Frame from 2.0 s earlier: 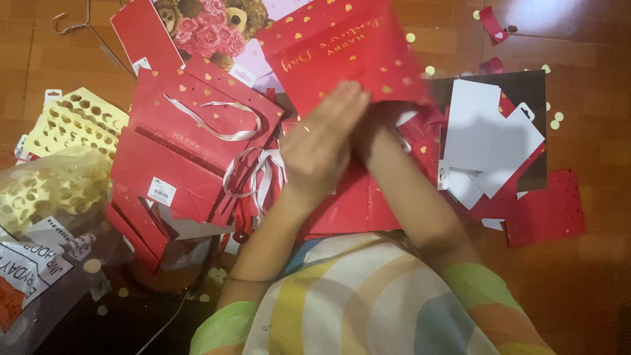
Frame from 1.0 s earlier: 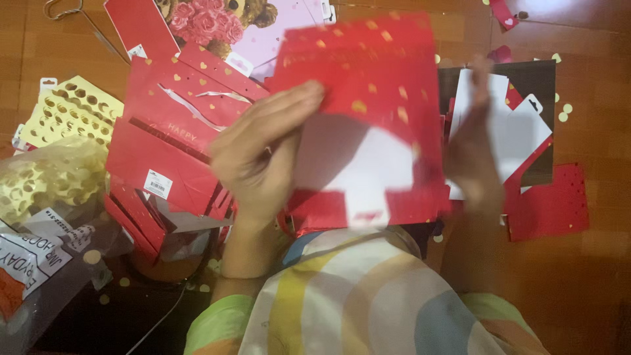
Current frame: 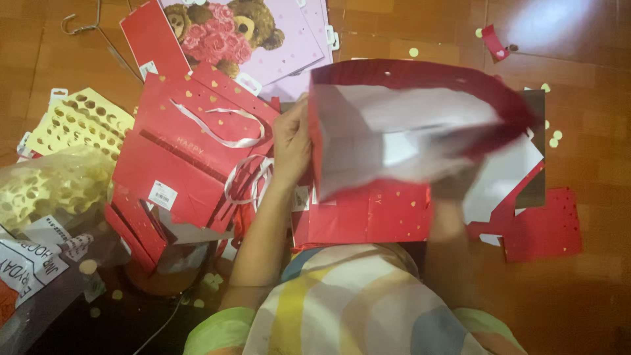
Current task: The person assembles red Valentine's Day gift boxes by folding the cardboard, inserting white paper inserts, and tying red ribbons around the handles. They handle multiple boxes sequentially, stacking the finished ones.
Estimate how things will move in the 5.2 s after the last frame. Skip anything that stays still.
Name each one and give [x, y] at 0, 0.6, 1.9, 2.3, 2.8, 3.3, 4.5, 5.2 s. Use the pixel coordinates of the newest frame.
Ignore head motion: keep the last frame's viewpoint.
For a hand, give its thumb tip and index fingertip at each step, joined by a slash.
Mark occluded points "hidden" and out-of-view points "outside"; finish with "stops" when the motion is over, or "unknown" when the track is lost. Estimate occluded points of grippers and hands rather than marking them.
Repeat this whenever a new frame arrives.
red Valentine's gift bag with gold hearts: [412, 126] [381, 104] [358, 104] [285, 107] [192, 126] [206, 126] stops
red Valentine's gift bag with gold hearts: [373, 210] [373, 210] [373, 210] [373, 210] [373, 210] [368, 173] [349, 135] [345, 138]
red ribbon handle: hidden hidden hidden hidden hidden hidden [391, 124] [381, 136]
left hand: [308, 110]/[321, 103] [298, 128]/[283, 92] [340, 129]/[306, 88] [222, 126]/[187, 82] [256, 124]/[236, 94] [386, 185]/[373, 138] [393, 141]/[386, 139] [390, 156]/[388, 134]
right hand: [447, 130]/[448, 125] [417, 133]/[422, 121] [405, 139]/[424, 113] [352, 173]/[369, 129] [362, 163]/[363, 139] [385, 150]/[392, 124] [393, 150]/[399, 136] [413, 145]/[416, 130]

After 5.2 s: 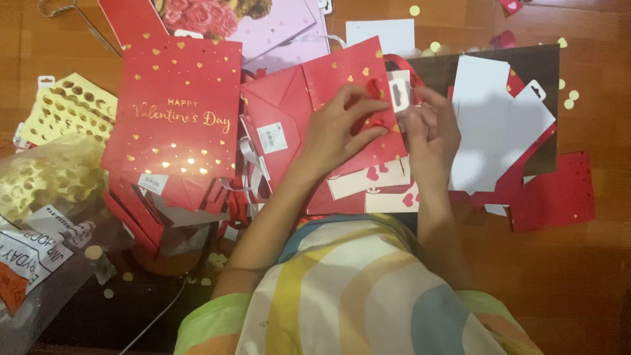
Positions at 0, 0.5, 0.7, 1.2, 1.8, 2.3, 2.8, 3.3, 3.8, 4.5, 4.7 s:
red Valentine's gift bag with gold hearts: [327, 113] [319, 115] [318, 116] [316, 116] [312, 113] [308, 118] stops
red ribbon handle: [374, 106] [360, 103] [362, 106] [363, 103] [357, 107] [347, 118] [346, 123] [344, 123] [344, 134] stops
left hand: [384, 128]/[381, 104] [365, 126]/[360, 120] [365, 133]/[360, 124] [367, 131]/[361, 121] [358, 125]/[348, 125] [358, 98]/[353, 75] [337, 92]/[337, 91] [338, 94]/[338, 85] [358, 100]/[357, 85] [361, 103]/[360, 82] [362, 105]/[362, 83]
right hand: [410, 115]/[413, 97] [383, 132]/[383, 122] [384, 132]/[384, 125] [388, 129]/[386, 123] [388, 121]/[390, 114] [376, 132]/[377, 117] [380, 115]/[371, 83] [373, 97]/[371, 83] [373, 97]/[373, 86] stops

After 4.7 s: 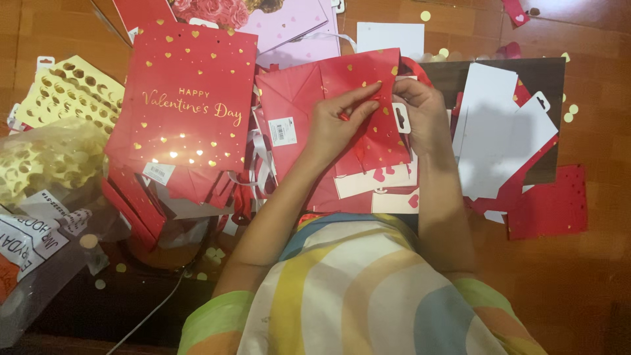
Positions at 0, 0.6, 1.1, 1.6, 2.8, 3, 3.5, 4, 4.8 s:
red Valentine's gift bag with gold hearts: [333, 116] [337, 116] [354, 108] [351, 107] [351, 114] [352, 110] [352, 122] [350, 140] [350, 138]
red ribbon handle: [357, 138] [359, 137] [348, 161] stops
left hand: [375, 105]/[376, 83] [377, 118]/[381, 111] [330, 95]/[333, 60] [327, 101]/[321, 62] [338, 105]/[333, 70] [352, 110]/[342, 71] [354, 121]/[351, 87] [357, 103]/[357, 81] [363, 103]/[363, 82]
right hand: [389, 95]/[385, 90] [405, 95]/[396, 84] [421, 94]/[437, 67] [356, 98]/[349, 89] [363, 93]/[368, 90] [374, 86]/[380, 71] [351, 76]/[372, 28] [366, 85]/[378, 52] [383, 62]/[388, 54]

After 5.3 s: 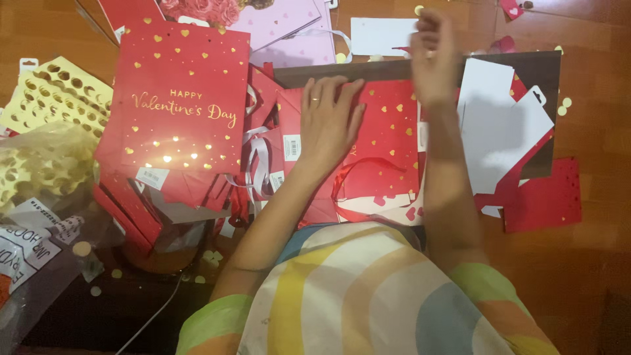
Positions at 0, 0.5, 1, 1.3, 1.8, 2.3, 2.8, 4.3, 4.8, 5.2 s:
red Valentine's gift bag with gold hearts: [350, 140] [348, 105] [347, 113] [346, 109] [344, 106] [350, 106] [342, 103] [315, 99] stops
white ribbon handle: hidden hidden [405, 108] [407, 111] [402, 110] [410, 107] [401, 99] [352, 84] [353, 93] [349, 90]
left hand: [360, 105]/[358, 79] [345, 75]/[343, 61] [370, 166]/[372, 155] [372, 162]/[366, 154] [406, 130]/[398, 106] [399, 124]/[396, 103] [390, 111]/[385, 106] [365, 104]/[361, 104] [361, 121]/[351, 124] [364, 118]/[354, 117]
right hand: [411, 38]/[419, 14] [428, 100]/[439, 75] [473, 85]/[481, 57] [431, 85]/[440, 60] [443, 113]/[432, 87] [412, 125]/[403, 106] [404, 112]/[403, 100] [390, 109]/[386, 98] [377, 124]/[386, 113] [378, 117]/[385, 111]

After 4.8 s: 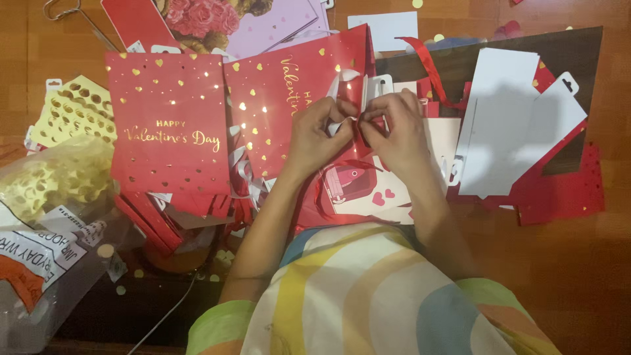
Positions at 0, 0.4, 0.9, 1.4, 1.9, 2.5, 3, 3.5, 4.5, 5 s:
white ribbon handle: [337, 94] [333, 91] [333, 88] [333, 90] [316, 89] [323, 92] [329, 99] [333, 106] [335, 108] [339, 109]
left hand: [347, 121]/[338, 124] [349, 118]/[339, 118] [343, 120]/[329, 125] [341, 123]/[326, 127] [334, 96]/[321, 71] [331, 83]/[329, 83] [340, 90]/[339, 82] [354, 95]/[353, 76] [349, 90]/[348, 84] [353, 91]/[347, 80]
right hand: [364, 123]/[372, 112] [366, 116]/[372, 109] [365, 117]/[365, 114] [370, 115]/[372, 114] [376, 111]/[386, 91] [377, 123]/[384, 113] [381, 117]/[381, 107] [368, 96]/[370, 79] [370, 89]/[375, 80] [366, 89]/[375, 82]

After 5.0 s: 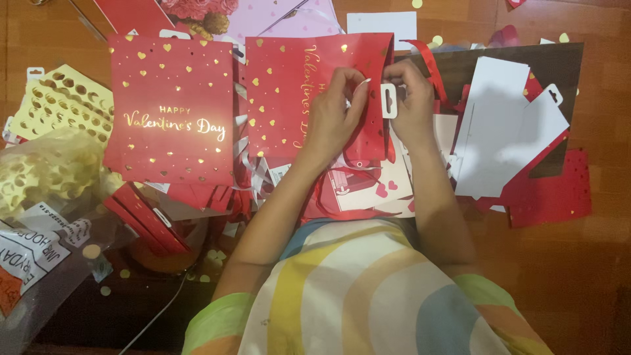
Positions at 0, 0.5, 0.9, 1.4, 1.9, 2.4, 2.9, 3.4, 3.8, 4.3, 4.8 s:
red Valentine's gift bag with gold hearts: [317, 98] [320, 97] [314, 107] [326, 106] [323, 102] [339, 109] [339, 94] [330, 99] [325, 95] stops
white ribbon handle: [348, 104] [340, 103] [335, 117] [320, 125] [317, 126] [331, 125] [330, 107] [317, 114] [311, 110] [363, 129] [334, 184]
left hand: [364, 86]/[358, 75] [362, 84]/[363, 75] [347, 96]/[348, 78] [252, 262]/[243, 263] [243, 193]/[236, 196] [236, 182]/[231, 184] [236, 185]/[232, 185] [252, 218]/[249, 216] [314, 188]/[312, 175] [367, 141]/[371, 108] [330, 154]/[331, 99]
right hand: [376, 85]/[385, 78] [394, 77]/[387, 78] [399, 87]/[406, 60] [320, 159]/[320, 113] [319, 151]/[318, 112] [328, 149]/[327, 111] [331, 138]/[327, 100] [319, 142]/[318, 106] [332, 139]/[335, 100] [384, 108]/[385, 87] [385, 112]/[381, 94]

